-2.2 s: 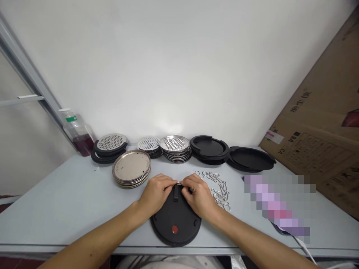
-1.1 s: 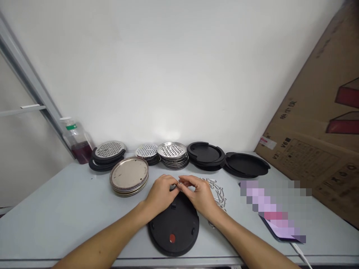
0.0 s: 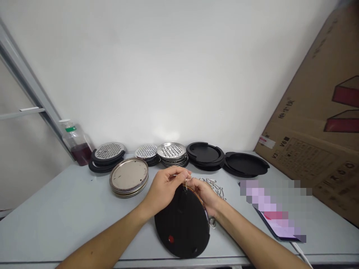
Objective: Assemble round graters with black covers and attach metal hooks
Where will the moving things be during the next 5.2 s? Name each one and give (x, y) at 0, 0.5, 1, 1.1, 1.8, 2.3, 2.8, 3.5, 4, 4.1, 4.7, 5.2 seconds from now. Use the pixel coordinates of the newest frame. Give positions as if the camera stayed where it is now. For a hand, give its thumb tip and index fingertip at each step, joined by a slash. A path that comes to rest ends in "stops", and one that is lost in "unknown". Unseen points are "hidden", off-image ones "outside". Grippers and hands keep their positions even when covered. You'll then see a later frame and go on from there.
round grater with black cover: (182, 223) (167, 214) (176, 219) (177, 219) (176, 220) (177, 220) (178, 217) (180, 205) (181, 203) stops
small metal hook: (186, 182) (174, 174) (176, 178) (176, 178) (175, 179) (176, 179) (175, 177) hidden hidden hidden hidden hidden
left hand: (187, 172)/(191, 177) (176, 162)/(178, 168) unknown
right hand: (184, 184)/(185, 188) (183, 197)/(180, 198) (178, 193)/(172, 190) (178, 193)/(171, 188) (177, 197)/(170, 186) (177, 196)/(171, 185) (179, 194)/(173, 182) (183, 184)/(180, 170) (184, 182)/(182, 170) (184, 182)/(182, 171) (185, 182)/(182, 169) (185, 181)/(183, 167)

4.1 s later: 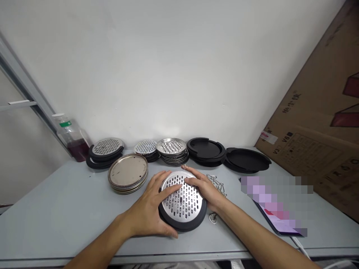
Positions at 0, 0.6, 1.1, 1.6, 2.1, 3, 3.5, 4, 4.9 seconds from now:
round grater with black cover: (182, 200) (183, 200) (182, 199) (177, 202) (127, 160) (113, 149) (109, 146) stops
left hand: (176, 240)/(181, 187) (177, 237)/(178, 181) (168, 194)/(166, 185) (161, 189)/(163, 181) (109, 156)/(110, 155) unknown
right hand: (185, 179)/(182, 167) (186, 179)/(183, 165) (186, 177)/(184, 164) (187, 174)/(178, 168) (186, 172)/(178, 172) (184, 177)/(177, 175) (183, 178)/(177, 176) (181, 182)/(177, 181) (181, 184)/(178, 183)

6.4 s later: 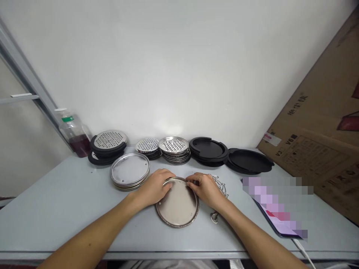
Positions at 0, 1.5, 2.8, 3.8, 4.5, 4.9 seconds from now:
small perforated metal disc: (147, 145) (149, 145) (147, 146) (179, 196) (178, 200) (177, 202)
left hand: (172, 183)/(178, 178) (147, 150)/(147, 144) (139, 146)/(143, 144) (179, 217)/(178, 216) (179, 212)/(183, 198) (175, 217)/(180, 187)
right hand: (189, 183)/(184, 182) (188, 184)/(183, 184) (188, 184)/(183, 183) (186, 186)/(184, 184) (188, 189)/(184, 187) (188, 190)/(184, 189)

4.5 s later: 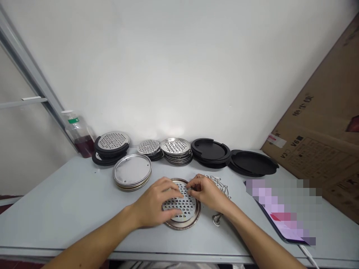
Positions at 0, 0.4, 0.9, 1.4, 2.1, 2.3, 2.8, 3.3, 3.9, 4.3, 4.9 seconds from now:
left hand: (180, 213)/(184, 199) (176, 219)/(182, 188) (178, 221)/(181, 190) (176, 222)/(181, 191) (176, 221)/(181, 192) (175, 221)/(181, 192) (175, 221)/(181, 193) (175, 222)/(180, 193) (175, 222)/(180, 194) (177, 195)/(178, 183) (171, 154)/(173, 156)
right hand: (190, 191)/(186, 189) (190, 192)/(186, 190) (189, 192)/(185, 190) (190, 192)/(186, 190) (207, 176)/(204, 179) (205, 179)/(202, 180) (211, 179)/(206, 178) (214, 182)/(213, 184) (211, 182)/(211, 187) (212, 185)/(210, 188) (206, 183)/(205, 185)

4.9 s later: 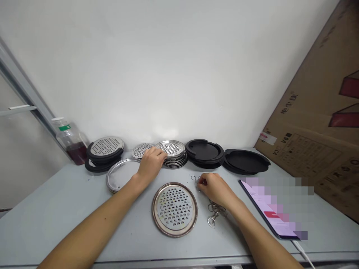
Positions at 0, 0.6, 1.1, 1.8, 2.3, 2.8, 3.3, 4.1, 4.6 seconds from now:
perforated metal grater lid: (170, 149) (170, 142) (174, 171) (176, 206) stops
left hand: (165, 157)/(167, 159) (161, 154)/(163, 153) (153, 166)/(155, 167) (157, 197)/(159, 185) (162, 229)/(161, 188) (161, 238)/(162, 190) (159, 236)/(169, 187) (163, 239)/(172, 187) (163, 240)/(172, 187)
right hand: (201, 185)/(200, 187) (196, 181)/(193, 180) (189, 192)/(195, 153) (193, 234)/(192, 181) (190, 238)/(187, 185) (189, 234)/(185, 188) stops

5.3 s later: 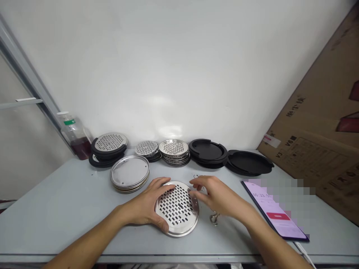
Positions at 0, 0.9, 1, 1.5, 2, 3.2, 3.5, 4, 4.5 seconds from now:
black round cover: (208, 150) (208, 150) (208, 150) (208, 150) (207, 150) (168, 186) (164, 180) (164, 180) (170, 186)
left hand: (167, 234)/(176, 187) (173, 215)/(176, 188) (173, 215)/(176, 188) (172, 215)/(176, 189) (172, 216)/(176, 189) (153, 171)/(155, 163) (149, 168)/(151, 162) (149, 168)/(150, 162) (158, 173)/(159, 170)
right hand: (192, 193)/(189, 187) (214, 182)/(212, 184) (214, 182)/(212, 184) (206, 175)/(211, 182) (202, 156)/(196, 159) (191, 194)/(192, 204) (190, 196)/(192, 184) (186, 197)/(188, 189) (188, 197)/(194, 200)

